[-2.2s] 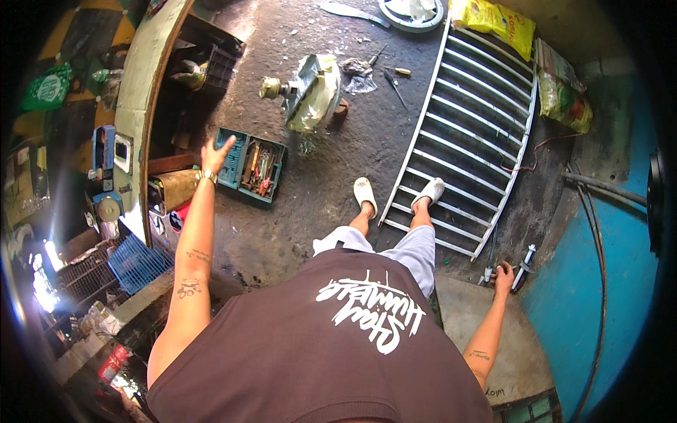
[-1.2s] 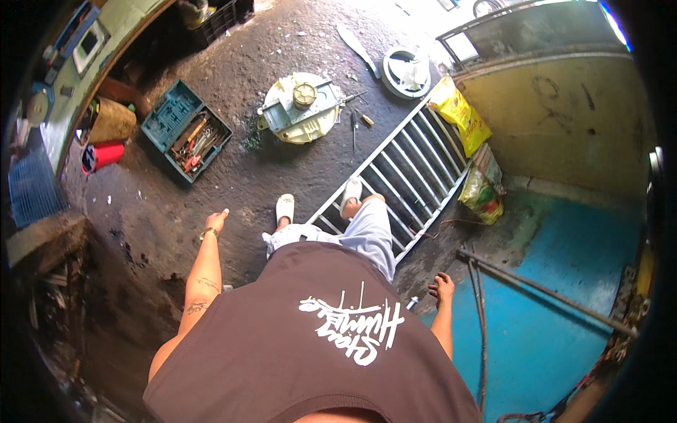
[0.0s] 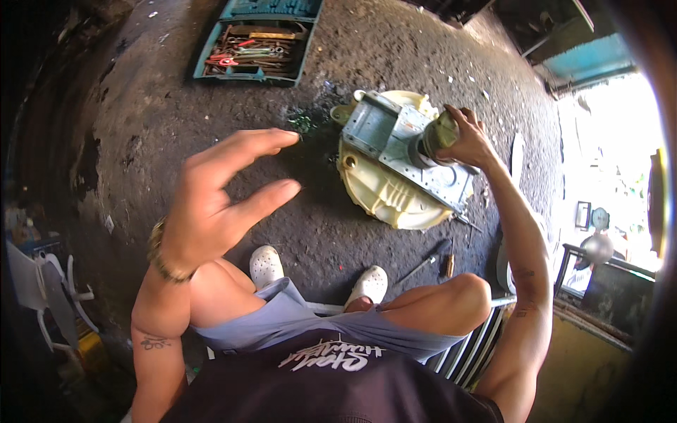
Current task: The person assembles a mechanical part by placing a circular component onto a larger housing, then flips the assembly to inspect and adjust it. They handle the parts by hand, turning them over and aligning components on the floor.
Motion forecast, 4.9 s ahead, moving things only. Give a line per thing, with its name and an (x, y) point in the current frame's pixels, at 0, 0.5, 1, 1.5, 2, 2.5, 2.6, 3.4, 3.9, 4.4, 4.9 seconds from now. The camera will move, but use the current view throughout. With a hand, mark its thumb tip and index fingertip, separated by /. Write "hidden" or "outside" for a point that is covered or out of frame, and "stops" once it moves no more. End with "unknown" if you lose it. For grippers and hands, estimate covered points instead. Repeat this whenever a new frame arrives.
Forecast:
washing machine tub base and gearbox assembly: (404, 159) (416, 132) (441, 122) (468, 111) (479, 107) (481, 108) (481, 107) (480, 102) (476, 105) (445, 116) (455, 141)
left hand: (293, 190)/(292, 142) (246, 265)/(238, 229) (352, 226)/(342, 191) (383, 200)/(378, 164) (389, 202)/(390, 166) (386, 200)/(393, 165) (385, 202)/(392, 167) (382, 194)/(385, 164) (385, 158)/(382, 142) (420, 120)/(429, 122) (466, 195)/(463, 190)
right hand: (440, 156)/(447, 104) (473, 62)/(475, 52) (502, 53)/(496, 55) (519, 56)/(511, 61) (527, 62)/(519, 65) (527, 61)/(520, 64) (528, 61)/(520, 65) (528, 57)/(521, 60) (527, 62)/(521, 65) (520, 65)/(513, 67) (528, 90)/(520, 87)

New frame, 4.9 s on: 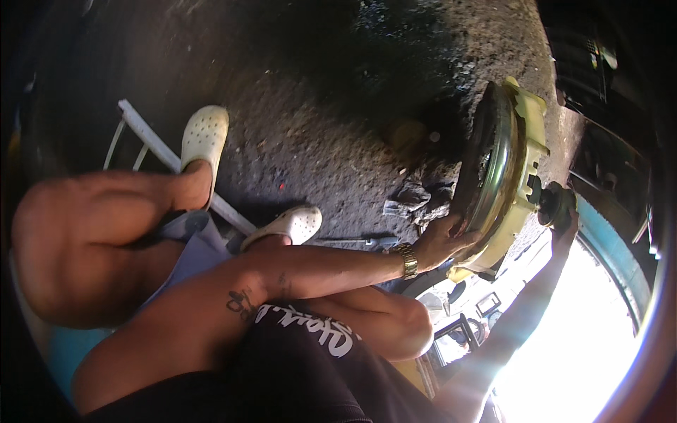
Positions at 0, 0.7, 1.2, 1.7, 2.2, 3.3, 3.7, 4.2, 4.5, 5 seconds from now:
washing machine tub base and gearbox assembly: (501, 178) (495, 172) (485, 168) (433, 151) (411, 146) (433, 163) (423, 152) (423, 150) (420, 142) (419, 145)
left hand: (477, 236)/(472, 225) (484, 215)/(473, 197) (459, 190)/(449, 185) (376, 139)/(388, 144) (329, 110)/(337, 128) (536, 116)/(516, 119) (468, 78)/(453, 70) (430, 114)/(419, 83) (408, 130)/(416, 94) (414, 139)/(412, 109)
right hand: (573, 208)/(567, 196) (576, 192)/(573, 182) (574, 200)/(568, 192) (552, 192)/(551, 175) (529, 182)/(540, 174) (414, 195)/(412, 199) (417, 192)/(413, 194) (423, 188)/(419, 188) (422, 177)/(415, 175) (420, 180)/(418, 174)

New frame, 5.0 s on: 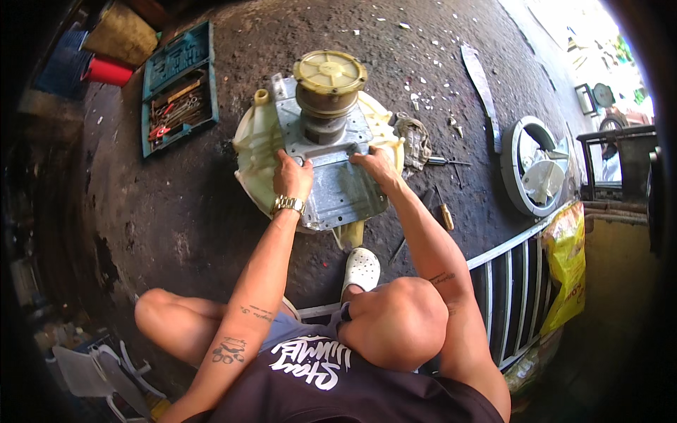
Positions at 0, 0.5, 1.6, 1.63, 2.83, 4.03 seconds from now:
washing machine tub base and gearbox assembly: (319, 153) (319, 149) (318, 154) (318, 153) (309, 127) (324, 151)
left hand: (307, 159)/(285, 154) (300, 168)/(282, 164) (306, 175)/(294, 185) (306, 176)/(295, 185) (273, 151)/(281, 167) (310, 185)/(300, 196)
right hand: (351, 159)/(358, 155) (349, 171)/(358, 156) (346, 173)/(364, 166) (347, 172)/(366, 166) (368, 147)/(371, 146) (368, 168)/(368, 170)

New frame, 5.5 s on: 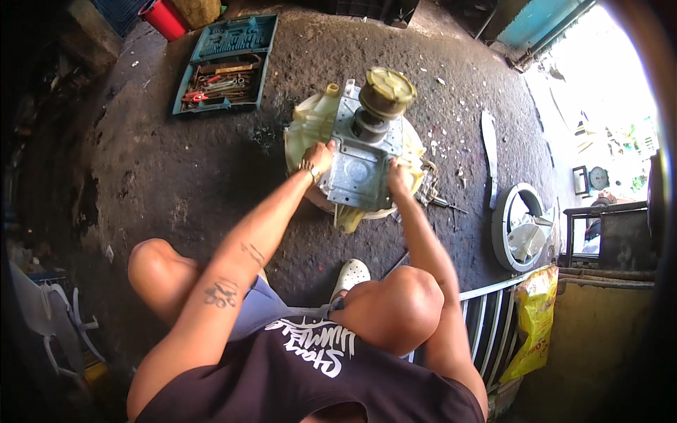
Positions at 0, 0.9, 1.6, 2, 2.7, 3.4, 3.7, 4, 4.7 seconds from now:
washing machine tub base and gearbox assembly: (354, 151) (359, 113) (284, 107) (286, 115) (286, 113) (286, 114) (286, 112) (289, 114) (275, 117)
rusty round slotted weight: hidden hidden (306, 93) (312, 96) (309, 91) (308, 92) (309, 93) (359, 96) (379, 222)
left hand: (332, 142)/(323, 160) (343, 100)/(329, 107) (224, 158)/(228, 149) (226, 170)/(229, 161) (239, 166)/(247, 167) (233, 170)/(240, 166) (232, 167)/(243, 164) (234, 168)/(242, 164) (214, 163)/(219, 156)
right hand: (391, 158)/(390, 167) (337, 50)/(337, 54) (391, 8)/(400, 1) (307, 120)/(323, 81) (314, 115)/(309, 83) (311, 107)/(314, 77) (302, 102)/(312, 82) (356, 96)/(367, 89) (366, 238)/(389, 211)

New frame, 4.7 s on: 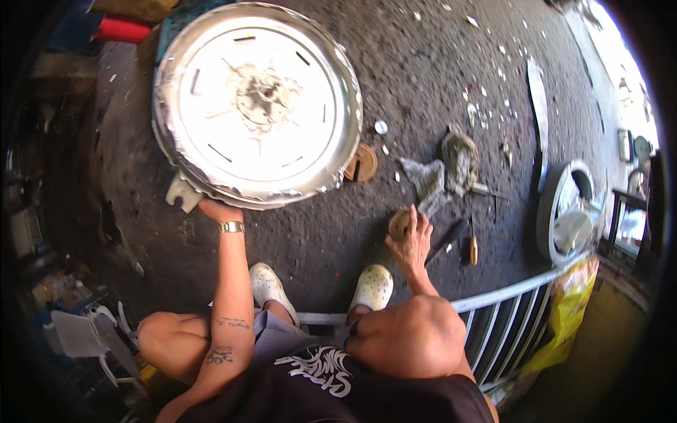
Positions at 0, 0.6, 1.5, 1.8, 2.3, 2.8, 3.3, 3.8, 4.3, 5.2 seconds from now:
washing machine tub base and gearbox assembly: (257, 106) (252, 103) (254, 101) (255, 100) (262, 106) (228, 141) (250, 116) (254, 97) (256, 106) (187, 179)
rusty round slotted weight: (402, 224) (403, 226) (359, 166) (357, 166) (358, 172) stops
left hand: (198, 185)/(203, 171) (180, 166)/(186, 148) (184, 168)/(190, 150) (185, 168)/(192, 152) (202, 182)/(217, 164) (237, 162)/(267, 154) (245, 153)/(270, 147) (264, 138)/(276, 127) (262, 118)/(281, 109) unknown
right hand: (388, 239)/(415, 206) (390, 240)/(419, 208) (351, 185)/(373, 146) (348, 183)/(374, 145) (432, 157)/(446, 136) (128, 130)/(123, 112) (171, 86)/(168, 67) (200, 156)/(208, 132) (190, 134)/(199, 118) (122, 181)/(132, 156)

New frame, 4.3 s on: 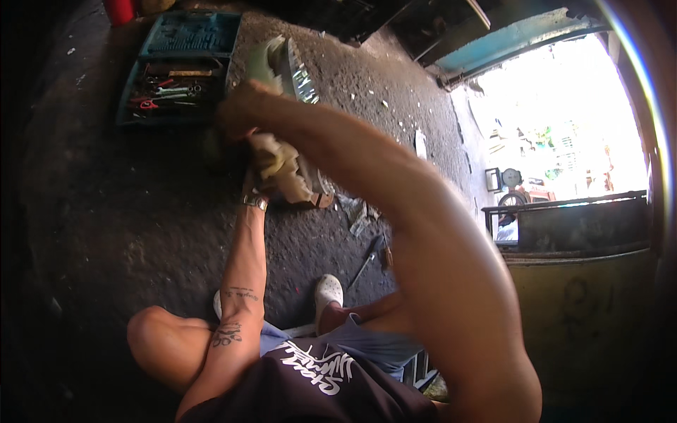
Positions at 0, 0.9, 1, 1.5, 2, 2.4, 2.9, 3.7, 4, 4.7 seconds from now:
washing machine tub base and gearbox assembly: (280, 132) (236, 168) (248, 171) hidden hidden hidden hidden hidden hidden hidden
rusty round slotted weight: (324, 198) (324, 198) (324, 198) (318, 193) (312, 193) stops
right hand: (237, 132)/(238, 123) (189, 138)/(191, 122) (205, 129)/(197, 101) (318, 216)/(323, 177) (310, 210)/(317, 178) (307, 210)/(316, 178) (314, 213)/(314, 176) (308, 209)/(320, 176) stops

